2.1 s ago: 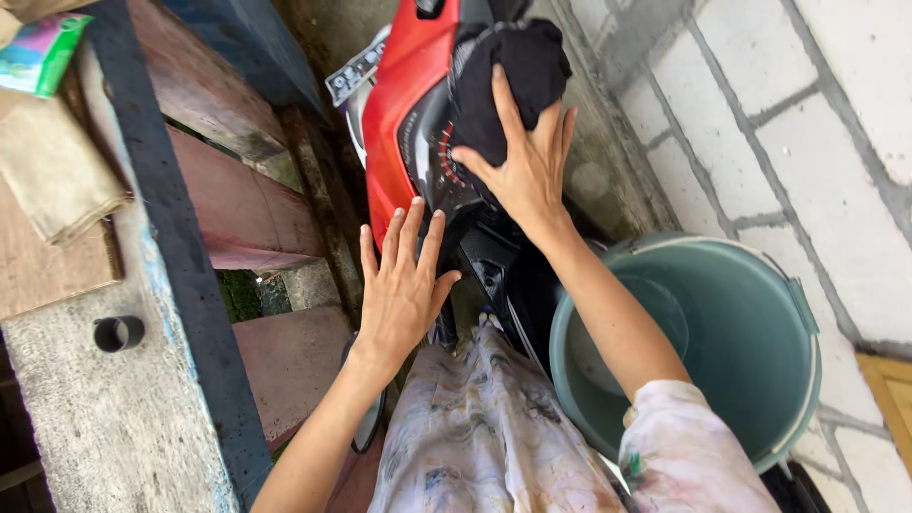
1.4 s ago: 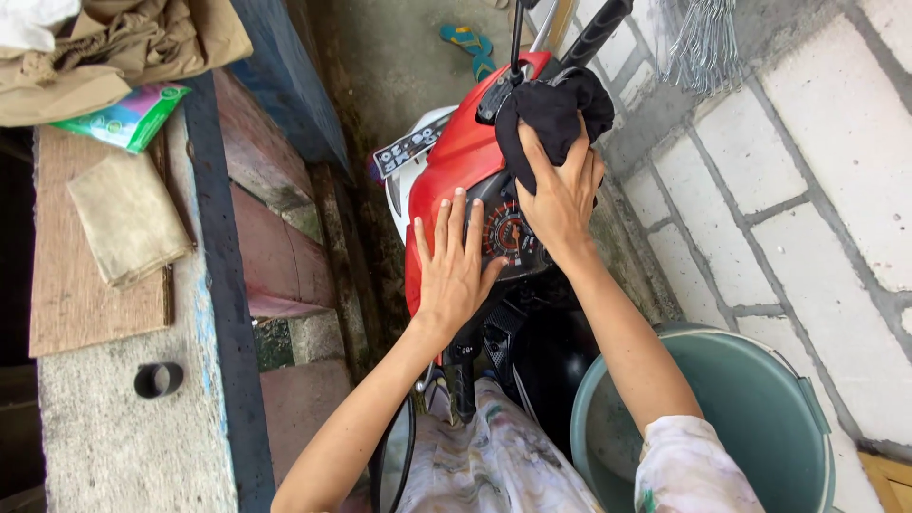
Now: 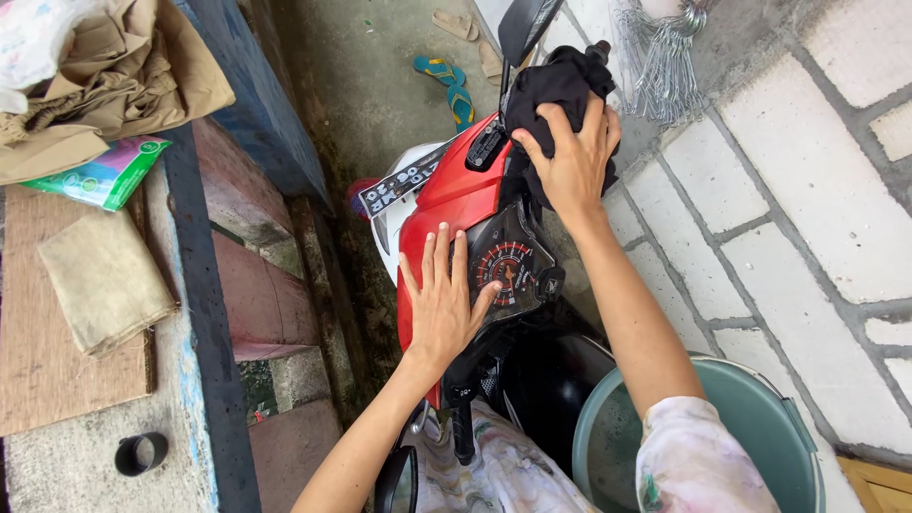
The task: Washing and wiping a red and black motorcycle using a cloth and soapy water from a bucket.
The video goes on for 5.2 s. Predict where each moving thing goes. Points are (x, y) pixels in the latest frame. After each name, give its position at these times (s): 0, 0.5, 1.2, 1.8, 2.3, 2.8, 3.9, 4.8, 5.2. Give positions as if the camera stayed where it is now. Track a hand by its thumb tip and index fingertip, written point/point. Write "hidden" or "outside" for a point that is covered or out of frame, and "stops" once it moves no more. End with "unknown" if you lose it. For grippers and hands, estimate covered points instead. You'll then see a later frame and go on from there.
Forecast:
black cloth: (560, 117) (593, 129) (596, 123) (601, 137) (618, 84) (583, 78) (606, 252) (740, 464) (740, 457)
teal plastic bucket: (695, 456) (695, 456) (695, 456) (695, 456) (695, 456) (695, 456) (695, 456) (659, 483) (658, 445)
left hand: (499, 284)/(454, 234) (517, 272)/(484, 218) (518, 270)/(489, 219) (519, 271)/(491, 218) (516, 265)/(490, 214) (515, 265)/(489, 212) (529, 339)/(517, 279) (591, 397)/(570, 379) (582, 364)/(562, 356)
right hand: (512, 137)/(536, 114) (553, 145)/(581, 122) (577, 123)/(590, 105) (599, 120)/(621, 106) (590, 97)/(604, 76) (517, 84)/(531, 74) (578, 270)/(589, 257) (714, 459)/(729, 453) (721, 451)/(734, 446)

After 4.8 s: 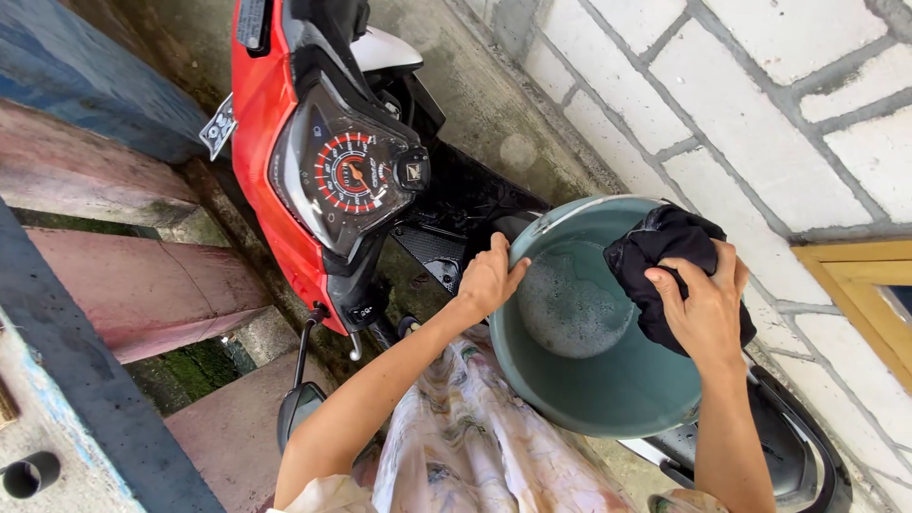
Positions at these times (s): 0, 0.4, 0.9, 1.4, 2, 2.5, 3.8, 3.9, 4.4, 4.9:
black cloth: (673, 271) (674, 264) (659, 268) (592, 244) (566, 219) (561, 223) (599, 226) (593, 227) (596, 259) (649, 315)
teal plastic bucket: (606, 316) (594, 278) (562, 166) (542, 139) (520, 147) (512, 151) (536, 110) (541, 102) (554, 144) (569, 238)
left hand: (527, 260)/(504, 250) (503, 230)/(483, 230) (480, 173)/(461, 177) (473, 164)/(458, 171) (473, 193)/(460, 192) (465, 200)/(452, 201) (480, 172)/(464, 167) (479, 170)/(464, 165) (466, 208)/(449, 214) (487, 281)/(462, 280)
right hand: (647, 275)/(662, 264) (653, 265)/(667, 255) (667, 233)/(667, 239) (592, 220)/(596, 222) (559, 204)/(566, 205) (559, 207)/(566, 209) (617, 196)/(618, 205) (618, 196)/(616, 209) (650, 227)/(610, 218) (689, 279)/(678, 280)

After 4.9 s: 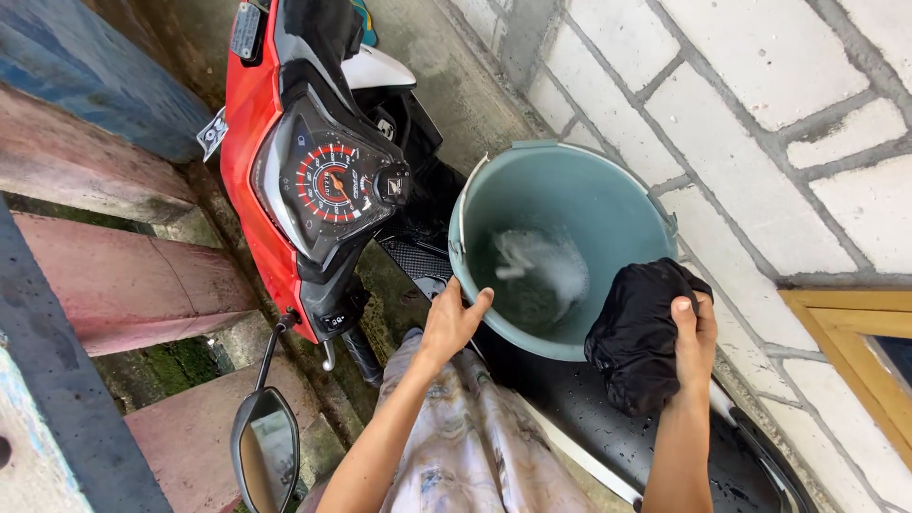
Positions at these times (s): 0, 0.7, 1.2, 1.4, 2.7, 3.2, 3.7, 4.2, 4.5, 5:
black cloth: (644, 333) (631, 343) (652, 228) (658, 178) (628, 12) outside outside outside (530, 14) (535, 14)
teal plastic bucket: (560, 251) (563, 256) (545, 198) (532, 156) (512, 51) outside outside outside outside outside
left hand: (487, 292)/(465, 291) (462, 216)/(460, 201) (475, 148)/(473, 140) (459, 122)/(478, 86) outside outside (401, 18)/outside (420, 49)/(397, 2) (430, 13)/outside outside
right hand: (682, 299)/(673, 301) (657, 310)/(662, 311) (674, 191)/(682, 193) (684, 140)/(686, 140) outside outside outside outside outside outside

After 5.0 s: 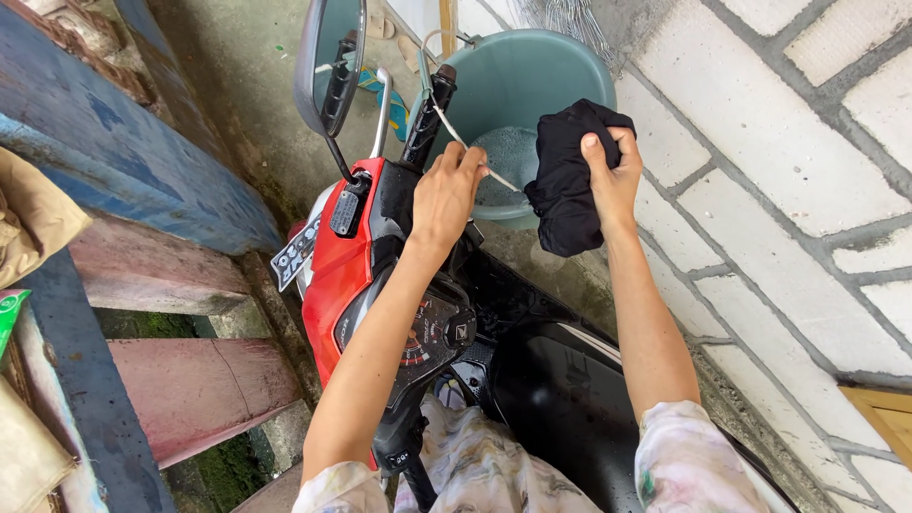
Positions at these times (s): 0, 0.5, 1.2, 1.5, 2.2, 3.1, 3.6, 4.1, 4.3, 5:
black cloth: (576, 175) (570, 221) (609, 214) (651, 308) outside outside (639, 469) (609, 456) (634, 478) (621, 457)
teal plastic bucket: (516, 125) (537, 151) (546, 179) (577, 254) (697, 487) (640, 480) (672, 510) (645, 505) (640, 498) (593, 490)
left hand: (488, 167)/(481, 157) (451, 179)/(447, 174) (558, 146)/(565, 132) (623, 250)/(630, 230) outside/(688, 491) (569, 394)/(562, 369) (602, 418)/(599, 397) (565, 416)/(555, 396) (554, 415)/(542, 398) (483, 445)/(468, 433)
right hand: (589, 133)/(593, 140) (575, 192)/(598, 189) (632, 185)/(646, 190) (685, 286)/(691, 287) outside outside (613, 457)/(639, 447) (593, 450)/(608, 416) (609, 467)/(632, 433) (605, 459)/(634, 428)

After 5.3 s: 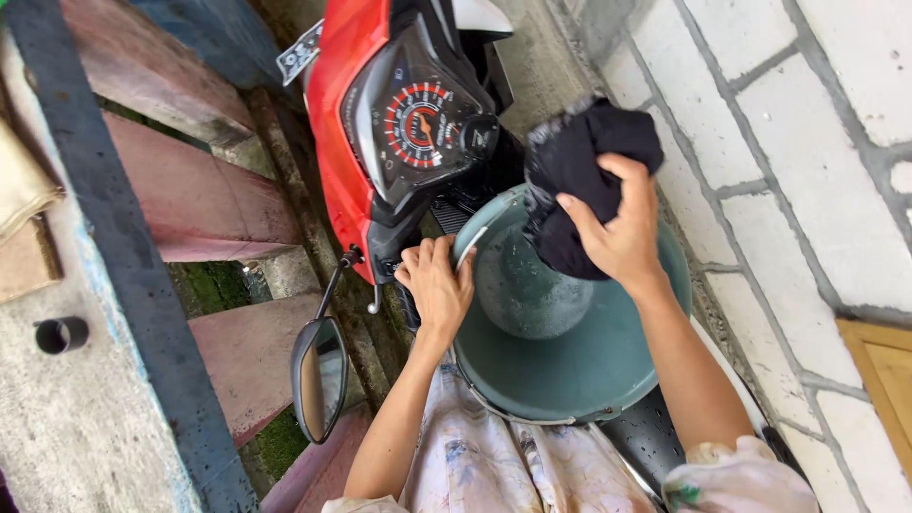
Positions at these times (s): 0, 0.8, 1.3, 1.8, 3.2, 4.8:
black cloth: (587, 182) outside outside (317, 126) (623, 222) outside
teal plastic bucket: (567, 302) (572, 305) (566, 300) (561, 297) (555, 303) outside
left hand: (473, 250)/(455, 241) (489, 257)/(465, 235) (482, 259)/(457, 238) (473, 262)/(449, 247) (466, 276)/(448, 261) outside
right hand: (566, 197)/(603, 162) (411, 26)/outside (381, 19)/outside (317, 156)/(303, 165) (596, 224)/(622, 193) outside/(648, 475)

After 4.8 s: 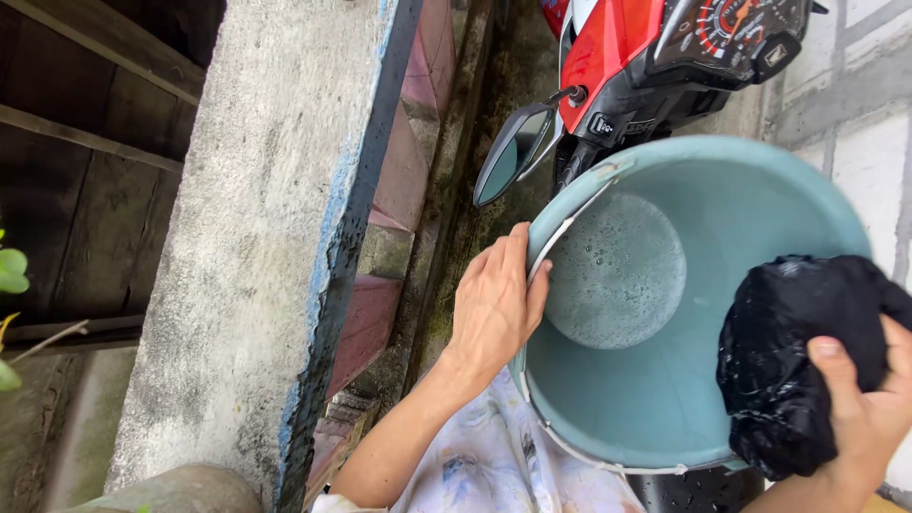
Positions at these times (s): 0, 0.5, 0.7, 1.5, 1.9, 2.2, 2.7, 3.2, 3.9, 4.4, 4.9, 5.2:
black cloth: (805, 362) (911, 206) outside outside outside (319, 60) outside outside outside (536, 21) (521, 33) (532, 31)
teal plastic bucket: (691, 305) (800, 124) outside (256, 46) (227, 38) outside (136, 33) (33, 94) (27, 133) (98, 123) stops
left hand: (546, 263)/(526, 221) (510, 105)/(468, 16) (400, 30)/outside outside (15, 185)/outside (40, 127)/outside (15, 153)/outside (171, 194)/(65, 223) (248, 138)/(143, 82) (465, 134)/(436, 91) (466, 158)/(417, 111) (466, 158)/(426, 112)

